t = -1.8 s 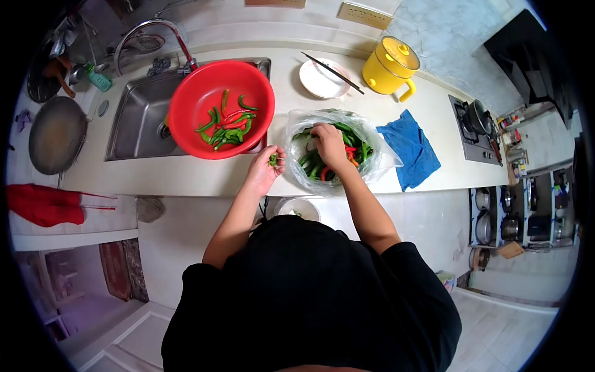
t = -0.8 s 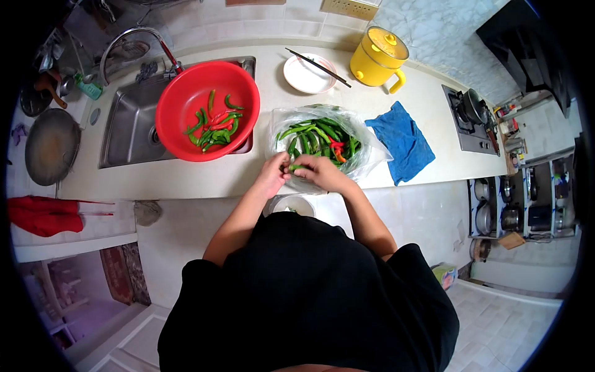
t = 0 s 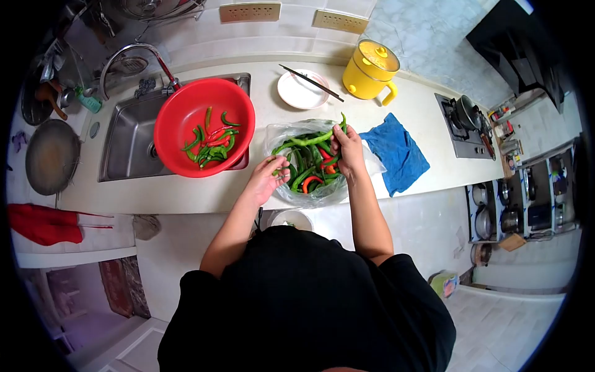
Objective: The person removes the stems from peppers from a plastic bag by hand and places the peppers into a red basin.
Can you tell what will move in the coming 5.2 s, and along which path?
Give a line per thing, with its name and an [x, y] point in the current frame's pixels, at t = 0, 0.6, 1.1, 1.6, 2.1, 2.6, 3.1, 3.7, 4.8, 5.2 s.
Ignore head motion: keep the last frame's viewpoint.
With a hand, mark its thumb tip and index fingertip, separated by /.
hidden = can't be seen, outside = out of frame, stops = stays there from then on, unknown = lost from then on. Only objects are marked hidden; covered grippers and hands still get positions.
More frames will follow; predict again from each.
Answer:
handful of green pepper stems: [276, 172] [282, 165] [269, 171] [242, 179] [276, 169] [288, 174] [291, 162] [277, 175] [288, 165] [271, 168]
small green pepper: [335, 160] [306, 193] [310, 188] hidden hidden hidden hidden hidden hidden hidden
long light green pepper: [319, 139] [326, 154] [299, 147] [219, 118] stops
thick dark green pepper: hidden hidden hidden hidden [319, 149] [330, 140] [330, 144] [237, 109] [233, 121] [233, 121]
slender green pepper: hidden hidden hidden hidden hidden hidden hidden hidden [311, 169] [301, 190]
left hand: [280, 160]/[283, 160] [291, 157]/[294, 160] [279, 166]/[282, 169] [239, 168]/[243, 166] [277, 157]/[280, 157] [291, 161]/[294, 162] [302, 157]/[304, 159] [275, 163]/[278, 163] [304, 163]/[304, 161] [287, 167]/[285, 166]
right hand: [336, 126]/[336, 131] [301, 160]/[301, 163] [291, 153]/[293, 165] [246, 118]/[255, 105] [305, 159]/[314, 155] [330, 153]/[331, 155] [316, 156]/[316, 160] [259, 121]/[259, 117] [305, 169]/[305, 171] [288, 173]/[286, 179]

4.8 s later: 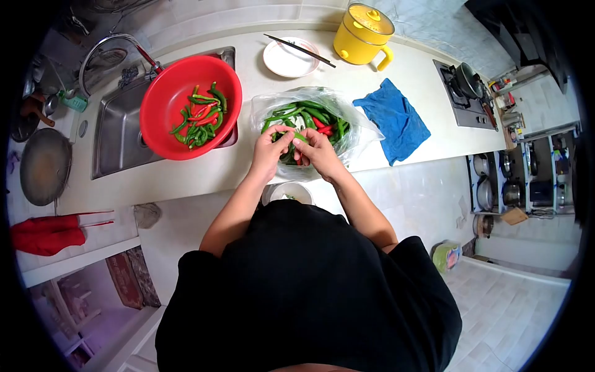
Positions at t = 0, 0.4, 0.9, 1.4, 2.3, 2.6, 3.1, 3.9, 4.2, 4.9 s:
handful of green pepper stems: [276, 138] [259, 142] [219, 150] [221, 150] [278, 143] [276, 146] [254, 149] [280, 143] [284, 152] [249, 155]
slender green pepper: [302, 139] [293, 163] [248, 139] [193, 103] hidden hidden hidden hidden hidden hidden
bunch of green peppers: hidden hidden hidden [297, 112] [315, 118] [316, 127] [286, 130] [318, 122] [316, 129] [286, 117]
left hand: [293, 134]/[293, 131] [275, 139]/[273, 138] [213, 135]/[217, 137] [218, 136]/[223, 135] [292, 141]/[291, 143] [290, 141]/[287, 143] [248, 134]/[257, 138] [293, 136]/[293, 138] [296, 146]/[293, 147] [245, 140]/[249, 143]
right hand: [295, 141]/[296, 142] [276, 146]/[275, 153] [226, 125]/[224, 130] [290, 117]/[288, 113] [298, 135]/[298, 129] [295, 135]/[299, 134] [286, 135]/[278, 130] [308, 128]/[302, 128] [310, 133]/[302, 140] [290, 123]/[285, 119]

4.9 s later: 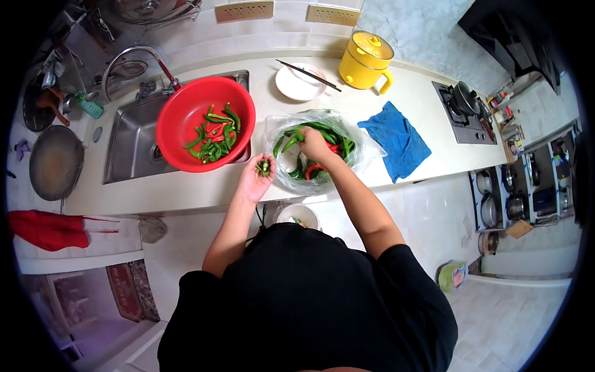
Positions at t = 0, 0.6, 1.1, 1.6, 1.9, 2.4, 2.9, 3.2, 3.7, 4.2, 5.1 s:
handful of green pepper stems: [263, 167] [258, 176] [298, 155] [281, 163] [237, 168] [230, 174] [279, 169] [266, 167] [288, 171] [285, 154] [234, 185]
bunch of green peppers: [296, 139] [312, 137] [320, 172] [314, 157] [264, 135] [222, 124] [222, 124] [222, 124] [222, 124] [222, 124] hidden
long dark green pepper: hidden hidden hidden hidden hidden hidden hidden hidden [342, 148] [313, 170] [211, 124]
left hand: [259, 154]/[264, 157] [254, 160]/[260, 163] [307, 143]/[310, 147] [281, 144]/[286, 148] [231, 157]/[237, 158] [224, 164]/[229, 165] [279, 156]/[282, 158] [262, 155]/[265, 156] [287, 156]/[291, 158] [297, 147]/[300, 148] [231, 170]/[238, 173]
right hand: [301, 141]/[296, 137] [308, 144]/[311, 136] [311, 158]/[313, 157] [298, 158]/[296, 152] [246, 125]/[245, 128] [260, 113]/[254, 112] [310, 195]/[308, 188] [324, 179]/[324, 176] [343, 155]/[349, 149] [303, 161]/[304, 161] [255, 122]/[254, 110]

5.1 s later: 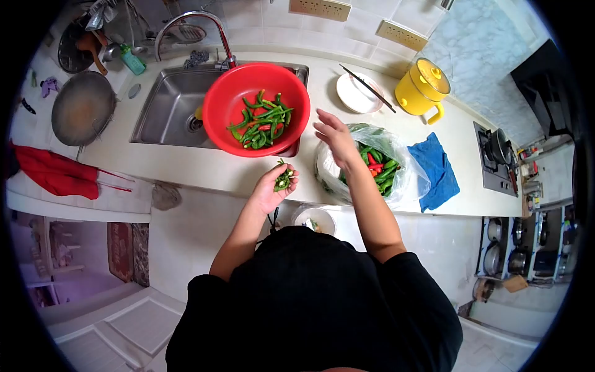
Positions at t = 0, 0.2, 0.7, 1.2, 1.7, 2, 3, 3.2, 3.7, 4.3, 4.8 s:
handful of green pepper stems: [283, 180] [299, 200] [322, 226] [337, 229] [337, 229] [337, 229] hidden hidden hidden hidden hidden
large pale green pepper: hidden hidden hidden hidden hidden hidden [381, 145] [379, 144] [387, 155] [359, 154] [340, 155]
left hand: [283, 165]/[290, 170] [305, 188]/[309, 195] [332, 223]/[330, 226] [338, 215]/[334, 221] [365, 207]/[357, 213] [359, 164]/[357, 159] [356, 160]/[357, 152] [361, 168]/[362, 160] [356, 169]/[355, 158] [353, 142]/[353, 142] [331, 140]/[333, 142]
right hand: [320, 124]/[319, 111] [370, 156]/[365, 148] [408, 182]/[406, 175] [394, 178]/[391, 174] [411, 153]/[409, 145] [393, 158]/[394, 149] [407, 145]/[405, 134] [385, 151]/[382, 151] [396, 163]/[396, 158] [365, 168]/[363, 151] [339, 155]/[342, 150]

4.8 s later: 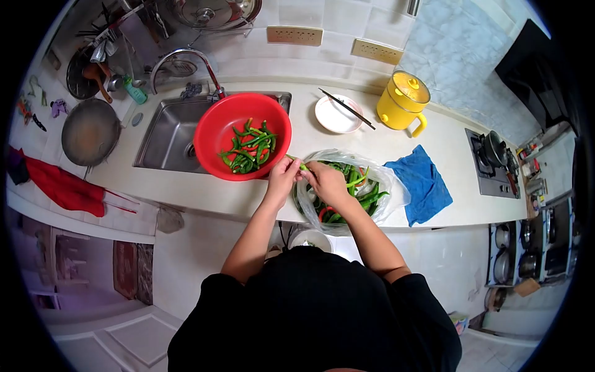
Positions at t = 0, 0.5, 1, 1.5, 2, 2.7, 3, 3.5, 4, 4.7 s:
large pale green pepper: [310, 174] [312, 165] [287, 131] [256, 131] [246, 144] stops
curved green pepper: hidden hidden hidden hidden hidden [353, 182] [334, 190] [334, 206] [330, 188] [256, 133]
small clump of pepper stems: hidden [275, 169] [266, 187] [277, 184] [323, 195] [318, 186] [316, 180] [313, 188] [303, 195] [304, 196]
left hand: [298, 160]/[301, 163] [271, 165]/[276, 167] [265, 179]/[268, 179] [274, 174]/[279, 176] [324, 187]/[328, 188] [321, 176]/[326, 175] [326, 177]/[330, 176] [322, 181]/[328, 185] [305, 186]/[311, 184] [307, 186]/[310, 185]
right hand: [305, 174]/[308, 169] [297, 161]/[297, 151] [281, 105]/[288, 99] [277, 134]/[282, 116] [357, 151]/[361, 141] [352, 182]/[348, 180] [333, 185]/[329, 189] [334, 190]/[329, 200] [327, 172]/[315, 169] [348, 167]/[352, 170]

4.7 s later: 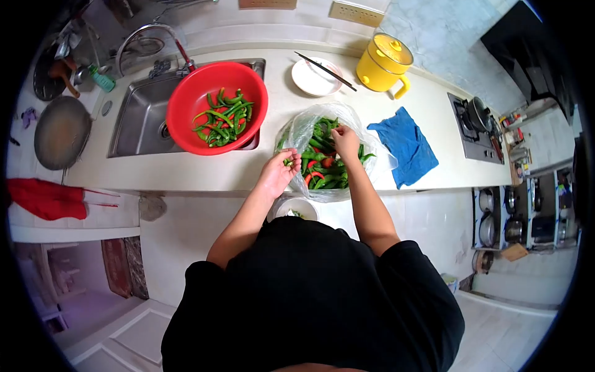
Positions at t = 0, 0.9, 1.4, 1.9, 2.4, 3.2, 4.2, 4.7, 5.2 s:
handful of green peppers: [335, 133] [335, 153] [326, 162] [331, 128] [356, 136] [340, 140] [327, 144] [319, 139] [327, 137]
small clump of pepper stems: [288, 163] [304, 143] [306, 157] [307, 161] [316, 160] [309, 152] [298, 148] [285, 146] [299, 155]
left hand: [290, 152]/[294, 151] [315, 136]/[318, 136] [316, 149]/[316, 153] [311, 152]/[315, 148] [322, 147]/[327, 147] [317, 147]/[321, 146] [309, 144]/[307, 145] [300, 148]/[301, 148] [304, 145]/[308, 145]
right hand: [331, 130]/[335, 133] [329, 166]/[328, 162] [326, 161]/[324, 167] [329, 132]/[334, 128] [347, 136]/[349, 135] [335, 137]/[331, 142] [322, 136]/[319, 142] [305, 142]/[309, 143] [318, 137]/[318, 140]

